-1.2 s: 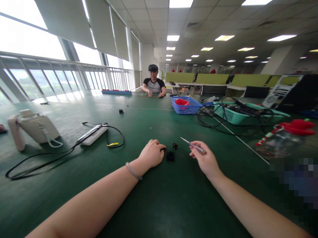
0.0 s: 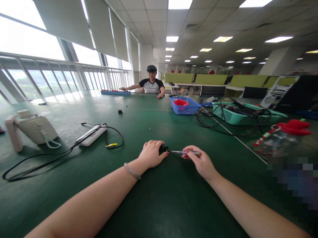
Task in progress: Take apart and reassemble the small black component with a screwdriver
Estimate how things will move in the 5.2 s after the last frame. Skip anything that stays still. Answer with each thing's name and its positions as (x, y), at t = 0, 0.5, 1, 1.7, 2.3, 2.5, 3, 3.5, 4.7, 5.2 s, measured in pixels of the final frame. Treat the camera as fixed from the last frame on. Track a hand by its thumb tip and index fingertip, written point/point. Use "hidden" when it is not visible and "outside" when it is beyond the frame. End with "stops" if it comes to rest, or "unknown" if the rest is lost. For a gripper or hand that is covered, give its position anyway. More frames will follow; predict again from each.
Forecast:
slim silver screwdriver: (185, 153) (190, 152) (192, 160) (191, 159) (190, 156) (190, 156) (190, 156) stops
black plastic component housing: (162, 149) (163, 153) (164, 154) (113, 164) (92, 160) (92, 160) (92, 160) (92, 159) (96, 160) (96, 159)
small black insert with metal contacts: (166, 149) hidden hidden hidden hidden (95, 147) (88, 153) hidden hidden hidden
left hand: (168, 153)/(165, 144) (170, 156)/(170, 152) (170, 156)/(169, 153) (115, 167)/(119, 164) (102, 141)/(104, 134) (99, 151)/(102, 141) (88, 156)/(90, 150) (91, 157)/(94, 154) (93, 158)/(96, 153) (92, 155)/(94, 147)
right hand: (187, 150)/(183, 152) (196, 145)/(191, 151) (195, 144)/(194, 154) (193, 144)/(192, 154) (193, 142)/(193, 151) (194, 142)/(194, 151) (193, 142)/(192, 151) stops

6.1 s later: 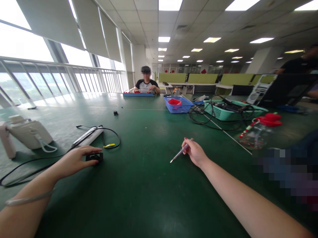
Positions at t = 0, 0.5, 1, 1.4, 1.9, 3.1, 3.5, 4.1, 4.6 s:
slim silver screwdriver: (181, 151) (181, 151) (182, 151) (181, 146) (186, 151) (175, 178) (178, 177) stops
black plastic component housing: (97, 157) (95, 159) (94, 161) (121, 155) (166, 157) (163, 156) stops
left hand: (98, 160)/(103, 150) (93, 161)/(100, 152) (92, 165)/(100, 154) (121, 157)/(123, 150) (168, 160)/(170, 154) (165, 161)/(169, 152) stops
right hand: (184, 138)/(184, 147) (184, 138)/(184, 147) (185, 138)/(184, 146) (186, 138)/(181, 143) (183, 147)/(183, 155) (169, 179)/(173, 180) (168, 178)/(176, 178) (168, 175)/(176, 177) (167, 183)/(177, 179)

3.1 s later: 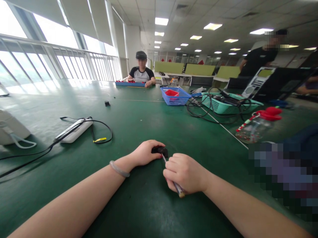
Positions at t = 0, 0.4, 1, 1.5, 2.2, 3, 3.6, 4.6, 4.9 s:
slim silver screwdriver: (173, 176) (176, 174) (176, 172) (175, 174) (176, 170) (182, 160) (183, 143) stops
right hand: (167, 177)/(171, 178) (166, 176)/(174, 175) (166, 173)/(174, 174) (164, 182)/(175, 176) (167, 173)/(175, 173) (173, 159)/(177, 163) (184, 133)/(182, 142) stops

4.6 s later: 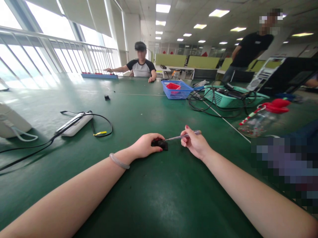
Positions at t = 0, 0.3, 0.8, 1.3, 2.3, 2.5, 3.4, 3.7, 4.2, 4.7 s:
slim silver screwdriver: (183, 136) (183, 136) (179, 134) (179, 134) (177, 150) (175, 155) (182, 146) (171, 155) (175, 145) (173, 146)
right hand: (185, 126)/(183, 135) (186, 126)/(182, 135) (184, 127)/(179, 131) (182, 129)/(181, 133) (172, 149)/(173, 152) (171, 154)/(173, 157) (178, 145)/(178, 148) (165, 158)/(167, 157) (172, 143)/(173, 145) (168, 147)/(169, 147)

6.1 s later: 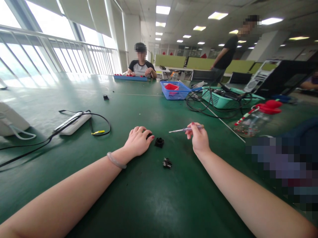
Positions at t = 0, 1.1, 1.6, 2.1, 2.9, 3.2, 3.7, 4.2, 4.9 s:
slim silver screwdriver: (186, 129) (187, 130) (185, 131) (185, 131) (183, 132) (184, 132) (183, 132) (183, 132) (182, 134)
black plastic component housing: (159, 142) (137, 173) (71, 155) (70, 154) (73, 156) (73, 156) (74, 155) (72, 155) (136, 153)
small black insert with metal contacts: (167, 163) hidden hidden hidden hidden (62, 154) hidden hidden hidden
left hand: (152, 135)/(152, 134) (139, 179)/(145, 172) (64, 154)/(71, 147) (57, 152)/(65, 146) (58, 156)/(64, 143) (57, 156)/(58, 146) (60, 159)/(75, 148) (60, 158)/(75, 149) (134, 158)/(139, 147)

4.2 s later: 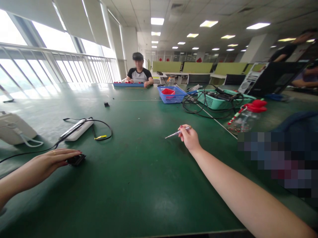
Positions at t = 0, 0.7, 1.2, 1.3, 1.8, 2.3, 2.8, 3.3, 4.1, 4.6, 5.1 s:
black plastic component housing: (77, 159) (136, 154) (160, 141) stops
left hand: (67, 161)/(80, 153) (134, 157)/(138, 148) (161, 144)/(163, 136) (160, 145)/(162, 134) (159, 144)/(161, 138) stops
right hand: (180, 125)/(179, 130) (182, 124)/(181, 131) (185, 122)/(183, 129) (185, 122)/(183, 129) (181, 126)/(179, 131) (180, 126)/(178, 131) (179, 125)/(179, 125) (179, 126)/(181, 121) stops

